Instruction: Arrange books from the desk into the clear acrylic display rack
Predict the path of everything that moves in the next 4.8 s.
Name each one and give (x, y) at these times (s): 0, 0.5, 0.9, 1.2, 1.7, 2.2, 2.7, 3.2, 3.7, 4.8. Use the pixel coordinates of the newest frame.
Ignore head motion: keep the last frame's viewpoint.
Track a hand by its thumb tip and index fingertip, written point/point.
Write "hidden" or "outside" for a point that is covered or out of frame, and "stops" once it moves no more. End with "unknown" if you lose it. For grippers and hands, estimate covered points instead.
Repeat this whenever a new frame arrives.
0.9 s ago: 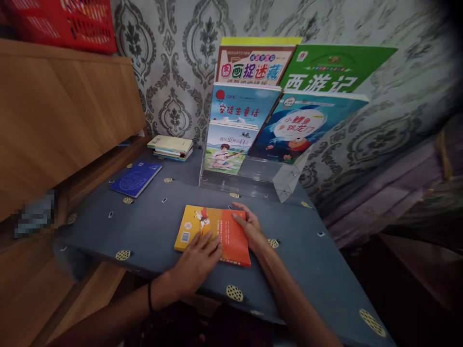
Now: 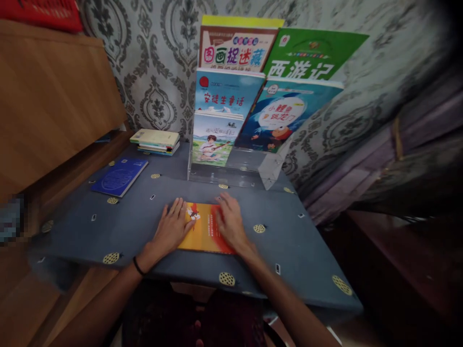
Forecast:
orange illustrated book: (203, 227) (200, 225) (203, 226) (203, 226) (204, 226) (204, 227) (202, 226) (204, 221) (204, 209) (206, 152)
left hand: (192, 219)/(187, 203) (191, 218)/(187, 203) (189, 217)/(187, 204) (203, 247)/(200, 219) (190, 235)/(197, 226) (202, 253)/(203, 225) (202, 247)/(205, 226) (198, 240)/(202, 232) (193, 217)/(197, 215) (182, 144)/(187, 149)
right hand: (214, 212)/(209, 198) (215, 219)/(212, 204) (215, 234)/(215, 214) (213, 251)/(216, 220) (215, 256)/(218, 219) (218, 255)/(216, 219) (218, 254)/(216, 222) (224, 248)/(219, 221) (222, 215)/(223, 204) (217, 160)/(212, 160)

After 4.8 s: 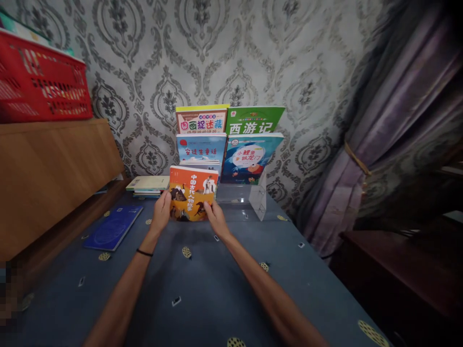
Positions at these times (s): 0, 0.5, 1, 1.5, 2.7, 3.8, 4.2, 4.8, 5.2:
orange illustrated book: (193, 195) (204, 184) (201, 188) (198, 192) (200, 200) stops
left hand: (171, 191)/(176, 193) (186, 184)/(189, 188) (184, 189)/(186, 188) (183, 192)/(184, 193) (183, 197)/(184, 199) (184, 199)/(183, 196) (192, 198)/(197, 189) stops
right hand: (203, 202)/(200, 201) (216, 191)/(215, 191) (212, 195)/(213, 197) (211, 197)/(210, 199) (212, 203)/(215, 202) (211, 203)/(217, 199) (212, 203)/(218, 198) (214, 201)/(217, 201) (215, 201)/(214, 201)

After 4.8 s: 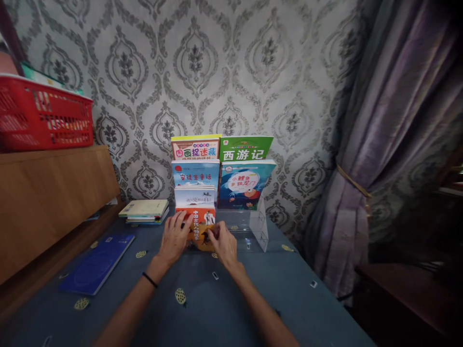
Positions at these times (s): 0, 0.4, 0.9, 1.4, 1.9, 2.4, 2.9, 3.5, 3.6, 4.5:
left hand: (186, 227)/(192, 215) (187, 227)/(192, 215) (184, 227)/(192, 215) (179, 222)/(187, 210) (180, 219)/(187, 209) (201, 180)/(205, 170) (193, 177)/(204, 168) (195, 175)/(203, 167) (195, 175)/(203, 167) (188, 168)/(200, 163)
right hand: (210, 230)/(214, 230) (211, 230)/(210, 230) (205, 238)/(201, 216) (204, 235)/(200, 215) (200, 222)/(193, 207) stops

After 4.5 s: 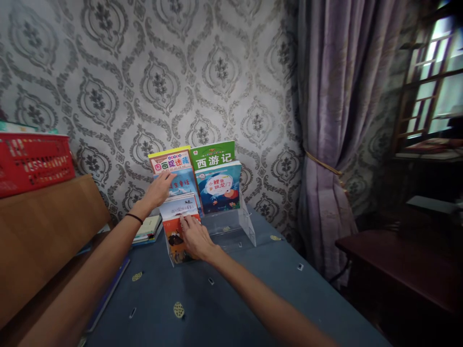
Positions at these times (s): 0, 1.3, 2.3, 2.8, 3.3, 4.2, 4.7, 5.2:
left hand: (167, 183)/(178, 176) (157, 189)/(169, 180) (160, 190)/(168, 182) (158, 189)/(166, 183) (157, 190)/(166, 185) (152, 196)/(163, 191) (158, 228)/(168, 218) (161, 252)/(172, 235)

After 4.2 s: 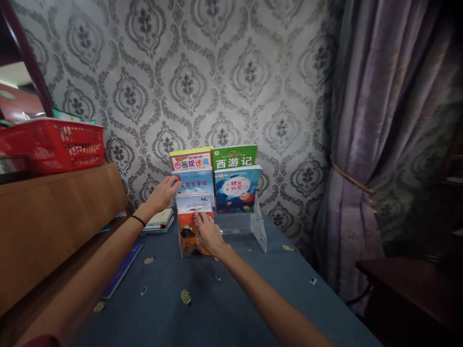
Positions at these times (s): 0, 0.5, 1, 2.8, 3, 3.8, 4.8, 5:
dark blue booklet: (119, 271) (119, 271) (119, 271) (136, 286) (142, 290) (171, 309) (170, 321) (168, 323)
left hand: (172, 189)/(182, 185) (174, 219)/(184, 211) (174, 241)/(186, 227) (130, 310)/(140, 296) unknown
right hand: (197, 225)/(194, 212) (199, 228)/(194, 212) (197, 233)/(191, 218) (198, 245)/(195, 229) (193, 255)/(189, 242) (166, 301)/(161, 288) (179, 289)/(179, 274) (177, 296)/(175, 280)

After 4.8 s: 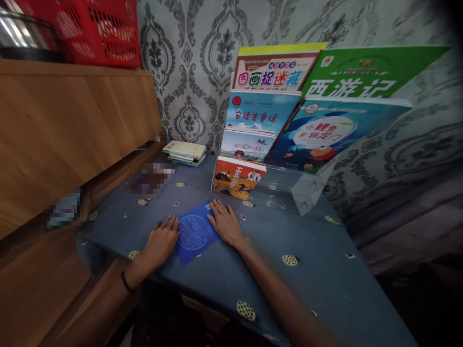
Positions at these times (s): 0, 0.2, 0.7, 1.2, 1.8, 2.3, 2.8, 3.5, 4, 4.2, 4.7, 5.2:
dark blue booklet: (197, 230) (195, 231) (199, 230) (198, 229) (194, 230) (203, 238) (204, 239) (204, 238) (204, 240) (203, 236) (206, 238) (223, 256)
left hand: (177, 230)/(180, 220) (175, 232)/(178, 222) (176, 230)/(177, 224) (181, 228)/(174, 225) (189, 229)/(192, 231) (212, 259)/(221, 248) (196, 218)/(199, 208) (197, 214)/(200, 206) (205, 213)/(201, 205) stops
right hand: (208, 214)/(209, 203) (206, 218)/(205, 207) (182, 273)/(179, 244) (185, 271)/(181, 245) (209, 236)/(205, 214) (217, 231)/(220, 217) (222, 230)/(223, 212) (211, 224)/(215, 211) (203, 238)/(210, 217) (191, 256)/(191, 233) (207, 285)/(190, 277) (233, 248)/(224, 233)

